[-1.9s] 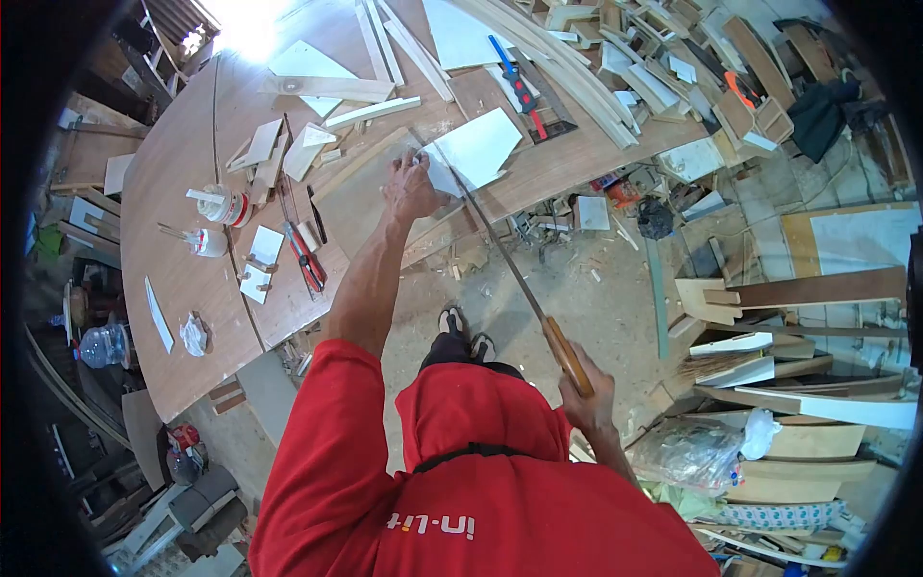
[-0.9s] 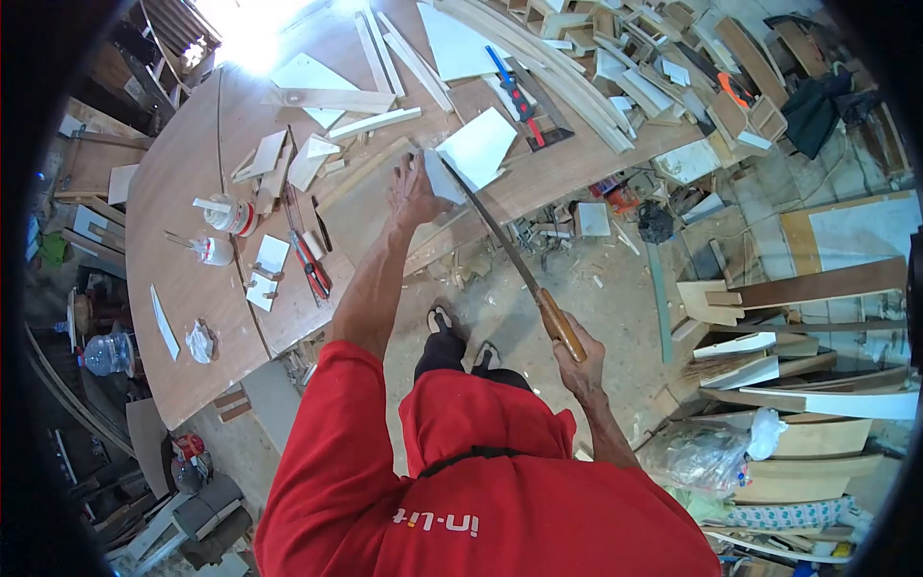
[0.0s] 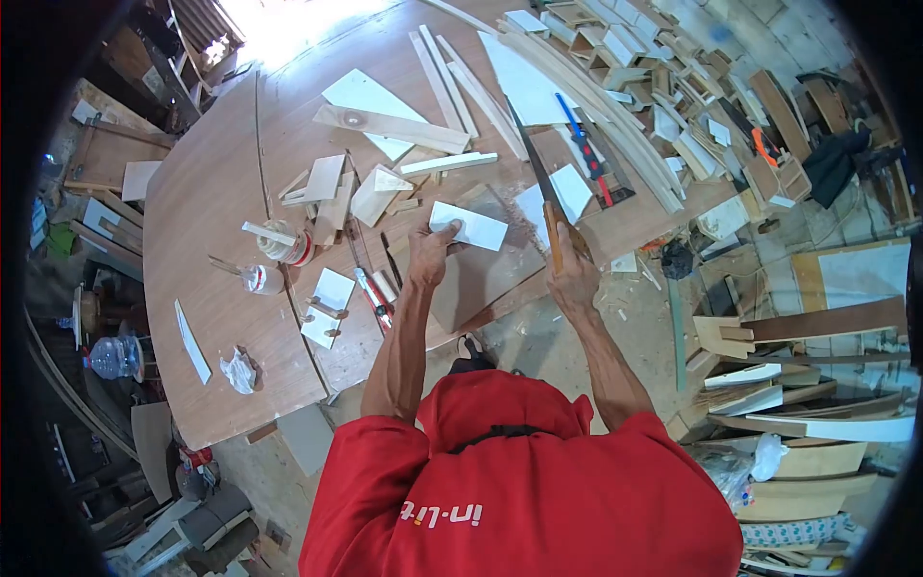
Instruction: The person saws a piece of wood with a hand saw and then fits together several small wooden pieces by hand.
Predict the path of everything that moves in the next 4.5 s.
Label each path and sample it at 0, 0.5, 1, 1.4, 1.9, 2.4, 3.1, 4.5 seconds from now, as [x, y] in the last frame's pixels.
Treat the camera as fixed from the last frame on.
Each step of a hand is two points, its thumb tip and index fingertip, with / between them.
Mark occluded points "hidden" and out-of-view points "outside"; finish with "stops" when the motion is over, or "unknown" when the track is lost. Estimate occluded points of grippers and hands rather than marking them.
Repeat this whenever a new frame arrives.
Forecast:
hand saw with wooden handle: [545, 188] [526, 183] stops
small white rectangular plywood piece: [469, 226] [457, 245] [434, 254] [438, 266] [444, 278] [475, 257] [457, 259] [444, 258]
white wooden assembly with cross ribs: [327, 307] [327, 307] [327, 307] [331, 308] [330, 306] [405, 262] [440, 242] [449, 246]
left hand: [458, 222]/[456, 210] [449, 242]/[446, 223] [404, 269]/[363, 242] [342, 352]/[290, 334] [334, 348]/[286, 330] [405, 307]/[361, 289] [433, 290]/[394, 265] [411, 268]/[404, 255]
right hand: [553, 254]/[565, 221] [501, 241]/[512, 221] [442, 277]/[446, 242] [441, 288]/[448, 258] [445, 302]/[452, 275] [469, 281]/[485, 252] [462, 281]/[474, 247] [463, 291]/[477, 254]

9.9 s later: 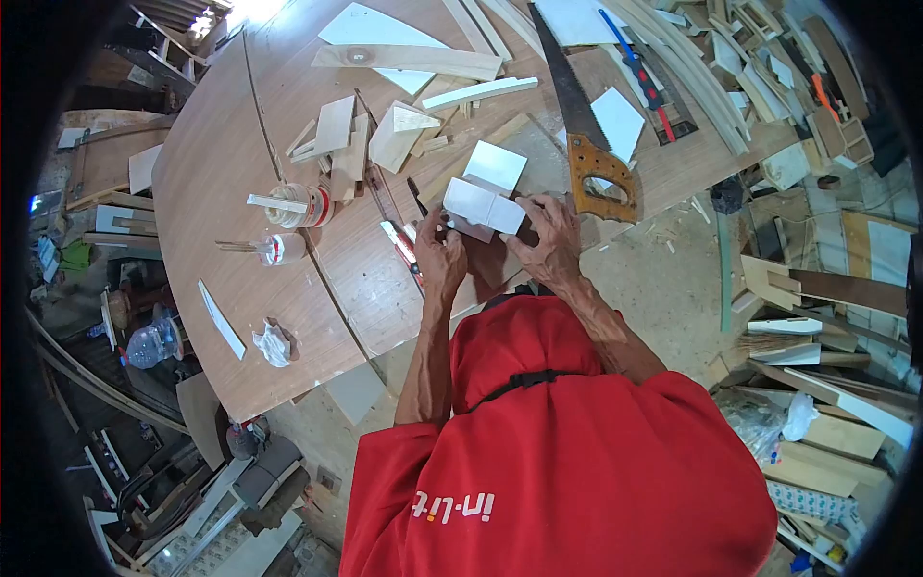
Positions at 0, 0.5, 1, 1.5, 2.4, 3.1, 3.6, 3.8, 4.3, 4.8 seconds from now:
left hand: [451, 234]/[445, 205] [451, 234]/[444, 203] [449, 228]/[437, 201] [441, 218]/[434, 205] [440, 213]/[436, 203] [443, 204]/[430, 192] [449, 199]/[444, 170] [450, 192]/[457, 164] [460, 195]/[446, 160] [460, 189]/[438, 172]
right hand: [509, 239]/[520, 200] [509, 236]/[522, 197] [508, 238]/[523, 195] [510, 237]/[525, 195] [512, 238]/[526, 195] [518, 219]/[532, 203] [523, 222]/[534, 201] [524, 224]/[534, 199] [527, 222]/[534, 197] [519, 231]/[530, 192]

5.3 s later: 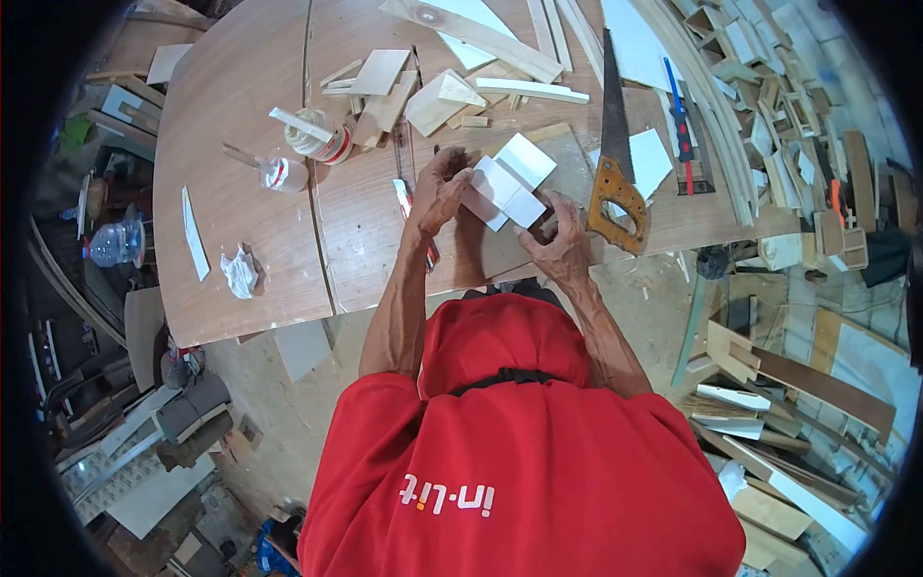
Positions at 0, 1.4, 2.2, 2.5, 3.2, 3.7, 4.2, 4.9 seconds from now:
small white rectangular plywood piece: [508, 192] [537, 229] [520, 216] [511, 212] [507, 192] [508, 192] [509, 191] [554, 182]
left hand: [473, 170]/[466, 152] [506, 220]/[507, 213] [493, 203]/[494, 187] [485, 201]/[478, 186] [472, 195]/[459, 176] [472, 197]/[466, 178] [473, 199]/[470, 179] [520, 229]/[524, 192]
right hand: [520, 231]/[547, 191] [559, 228]/[563, 218] [530, 260]/[552, 219] [524, 252]/[543, 213] [523, 227]/[536, 191] [522, 227]/[539, 187] [523, 227]/[541, 190] [546, 213]/[579, 194]

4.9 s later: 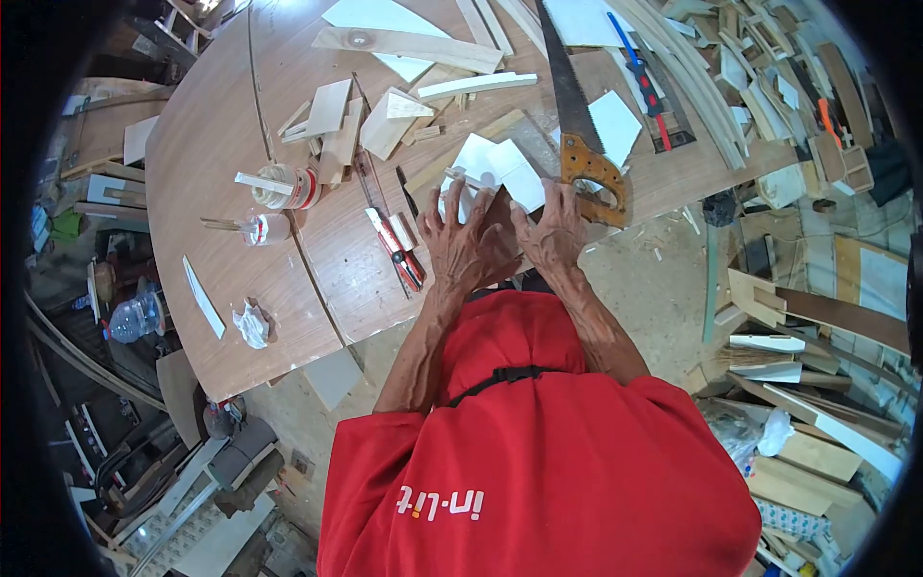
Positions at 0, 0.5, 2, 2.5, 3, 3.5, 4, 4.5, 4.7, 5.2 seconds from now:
white wooden assembly with cross ribs: [467, 173] [470, 175] [465, 175] [462, 178] [468, 184] [453, 187] [482, 199] [489, 202] [489, 203] [480, 207]
left hand: [494, 230]/[488, 193] [496, 230]/[491, 195] [493, 224]/[450, 175] [505, 235]/[485, 191] [493, 235]/[423, 194] [452, 237]/[380, 197] [447, 246]/[409, 188] [452, 250]/[420, 186] [451, 251]/[420, 186] [463, 257]/[419, 196]
right hand: [516, 208]/[545, 181] [514, 211]/[536, 181] [499, 201]/[502, 190] [498, 202]/[503, 195] [515, 200]/[523, 180] [517, 192]/[532, 169] [530, 186]/[526, 162] [538, 192]/[535, 170] [537, 193]/[535, 170] [539, 203]/[527, 181]

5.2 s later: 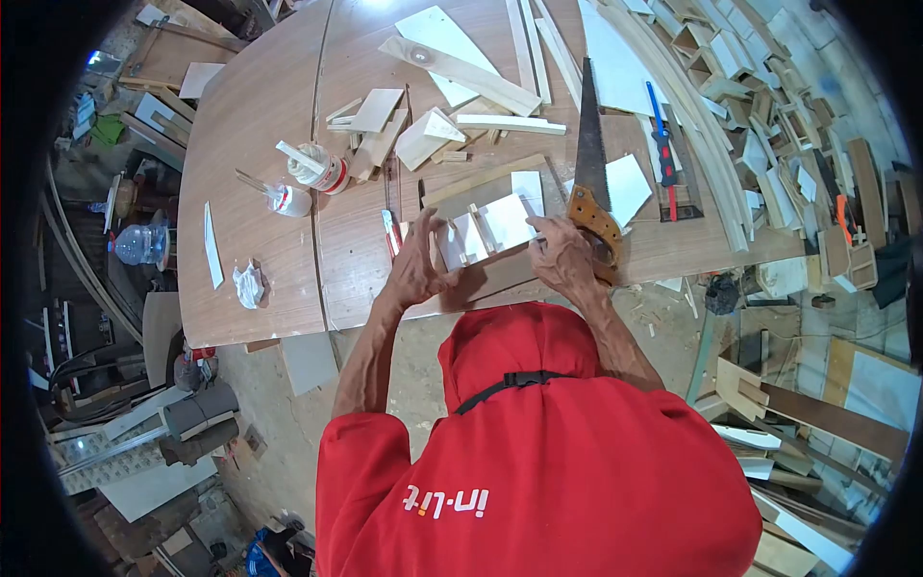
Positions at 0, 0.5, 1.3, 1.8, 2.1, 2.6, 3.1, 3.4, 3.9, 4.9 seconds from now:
small white rectangular plywood piece: [529, 201] [529, 201] [529, 201] [529, 201] [527, 196] [535, 200] [539, 195] [541, 199] [549, 194] [549, 194]
left hand: [456, 275]/[431, 208] [452, 271]/[443, 214] [466, 280]/[465, 215] [471, 266]/[452, 204] [466, 267]/[448, 203] [463, 267]/[449, 210] [470, 265]/[457, 217] stops
right hand: [537, 242]/[532, 220] [523, 238]/[523, 222] [480, 220]/[477, 206] [511, 213]/[507, 196] [527, 212]/[515, 198] [527, 214]/[520, 192] [517, 238]/[498, 203] [540, 227]/[513, 190] [486, 223]/[478, 202] [474, 216]/[465, 208]

